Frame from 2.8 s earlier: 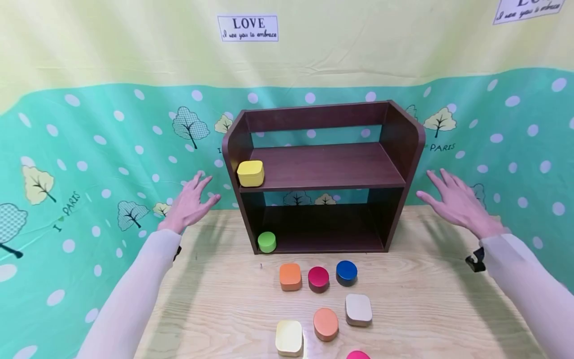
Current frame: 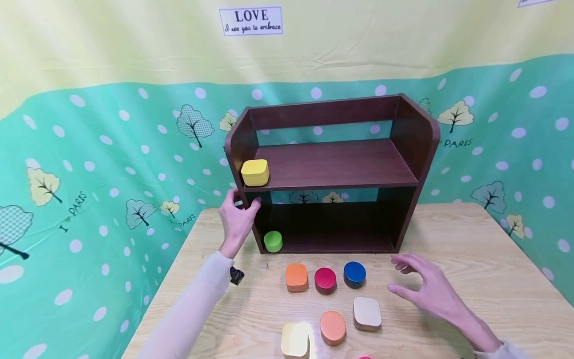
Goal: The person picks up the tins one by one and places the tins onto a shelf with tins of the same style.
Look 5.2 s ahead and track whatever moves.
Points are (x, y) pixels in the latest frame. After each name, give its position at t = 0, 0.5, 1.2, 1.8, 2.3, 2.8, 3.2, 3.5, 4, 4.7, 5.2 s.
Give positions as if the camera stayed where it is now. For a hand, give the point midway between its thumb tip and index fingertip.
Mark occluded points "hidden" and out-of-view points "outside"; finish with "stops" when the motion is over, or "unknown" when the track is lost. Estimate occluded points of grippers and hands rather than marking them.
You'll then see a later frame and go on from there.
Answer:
beige square tin: (367, 314) (367, 314) (367, 314) (367, 314) (367, 314) (366, 313) (366, 313) (366, 311) (367, 307) (354, 292) (343, 277)
right hand: (387, 274) (380, 295) (371, 309) (364, 315) (359, 319) (358, 318) (357, 316) (357, 315) (357, 310) (345, 295) (333, 280)

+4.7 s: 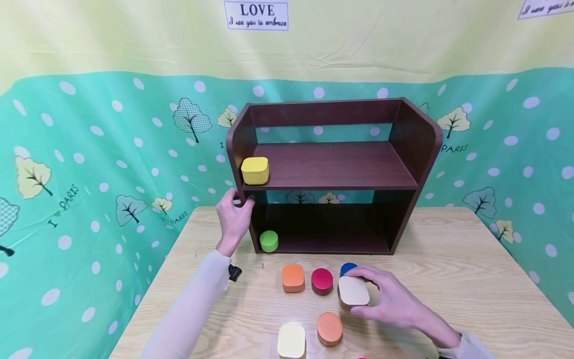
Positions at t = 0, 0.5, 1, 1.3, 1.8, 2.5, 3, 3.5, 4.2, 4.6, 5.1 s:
beige square tin: (353, 293) (343, 278) (331, 261) (325, 248) (317, 232) (304, 195) (296, 172) (289, 172) stops
right hand: (345, 296) (334, 281) (321, 265) (315, 252) (308, 233) (296, 194) (288, 172) (282, 172) (282, 171) (291, 170) (309, 173)

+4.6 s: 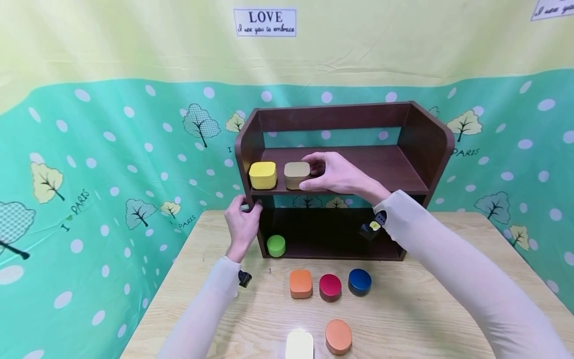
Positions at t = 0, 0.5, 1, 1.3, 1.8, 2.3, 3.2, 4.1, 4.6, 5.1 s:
right hand: (298, 174) (317, 177) (331, 185) (335, 195) (337, 218) (328, 241) (316, 271) (309, 274) (306, 276) (303, 279)

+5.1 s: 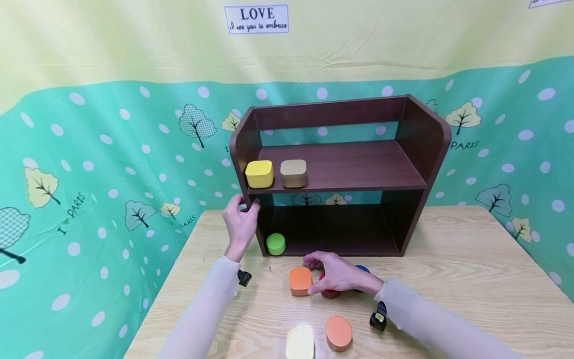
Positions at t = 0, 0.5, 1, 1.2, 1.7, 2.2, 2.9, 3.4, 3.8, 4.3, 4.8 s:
orange square tin: (300, 281) (300, 281) (300, 281) (300, 281) (300, 281) (300, 281) (300, 275) (302, 271) (307, 269) (310, 262) (315, 252)
right hand: (302, 277) (300, 280) (299, 283) (299, 283) (299, 285) (299, 284) (298, 278) (300, 274) (304, 272) (307, 265) (313, 255)

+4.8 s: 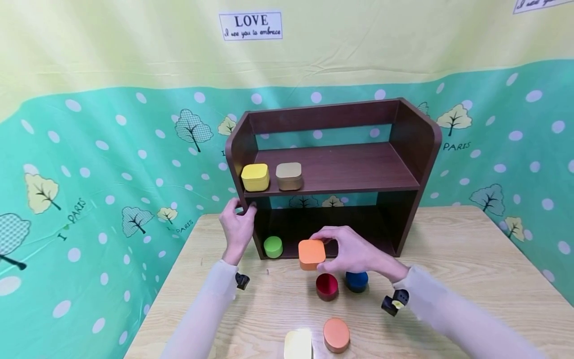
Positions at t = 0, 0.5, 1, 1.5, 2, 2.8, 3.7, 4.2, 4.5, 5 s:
orange square tin: (311, 254) (318, 242) (323, 225) (326, 210) (324, 193) (324, 175) stops
right hand: (310, 257) (316, 243) (322, 225) (325, 209) (324, 191) (323, 173) (325, 173) (324, 173) (326, 173) (340, 174)

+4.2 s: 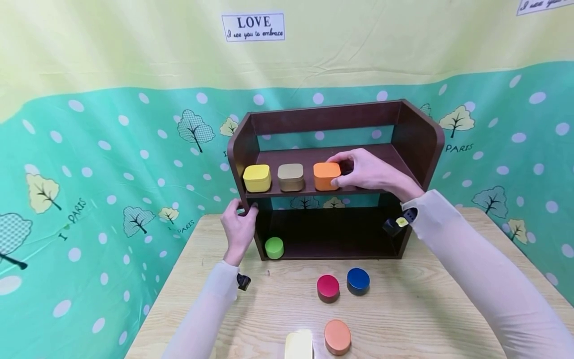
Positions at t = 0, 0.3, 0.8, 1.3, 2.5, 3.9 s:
right hand: (326, 174) (328, 175) (341, 175) (355, 182) (341, 267) (309, 333)

